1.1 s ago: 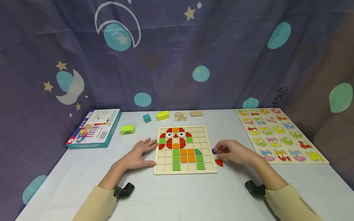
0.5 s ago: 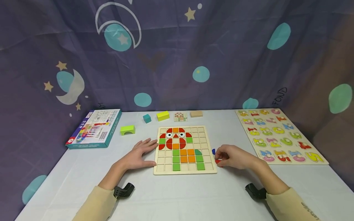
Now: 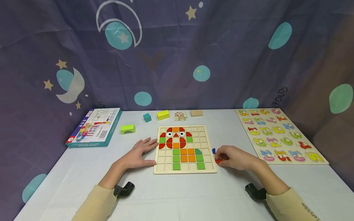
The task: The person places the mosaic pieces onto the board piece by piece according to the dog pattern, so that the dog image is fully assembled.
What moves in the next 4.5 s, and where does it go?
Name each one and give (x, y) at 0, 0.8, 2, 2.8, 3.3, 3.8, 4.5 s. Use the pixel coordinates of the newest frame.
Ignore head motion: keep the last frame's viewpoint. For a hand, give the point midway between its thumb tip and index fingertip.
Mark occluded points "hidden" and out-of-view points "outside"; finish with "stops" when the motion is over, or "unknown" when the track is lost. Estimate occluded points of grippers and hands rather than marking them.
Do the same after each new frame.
red quarter-circle mosaic piece: (218, 161) (220, 161) (191, 144) stops
right hand: (222, 164) (222, 160) (195, 142) (196, 146) (207, 144) (219, 151) (218, 152)

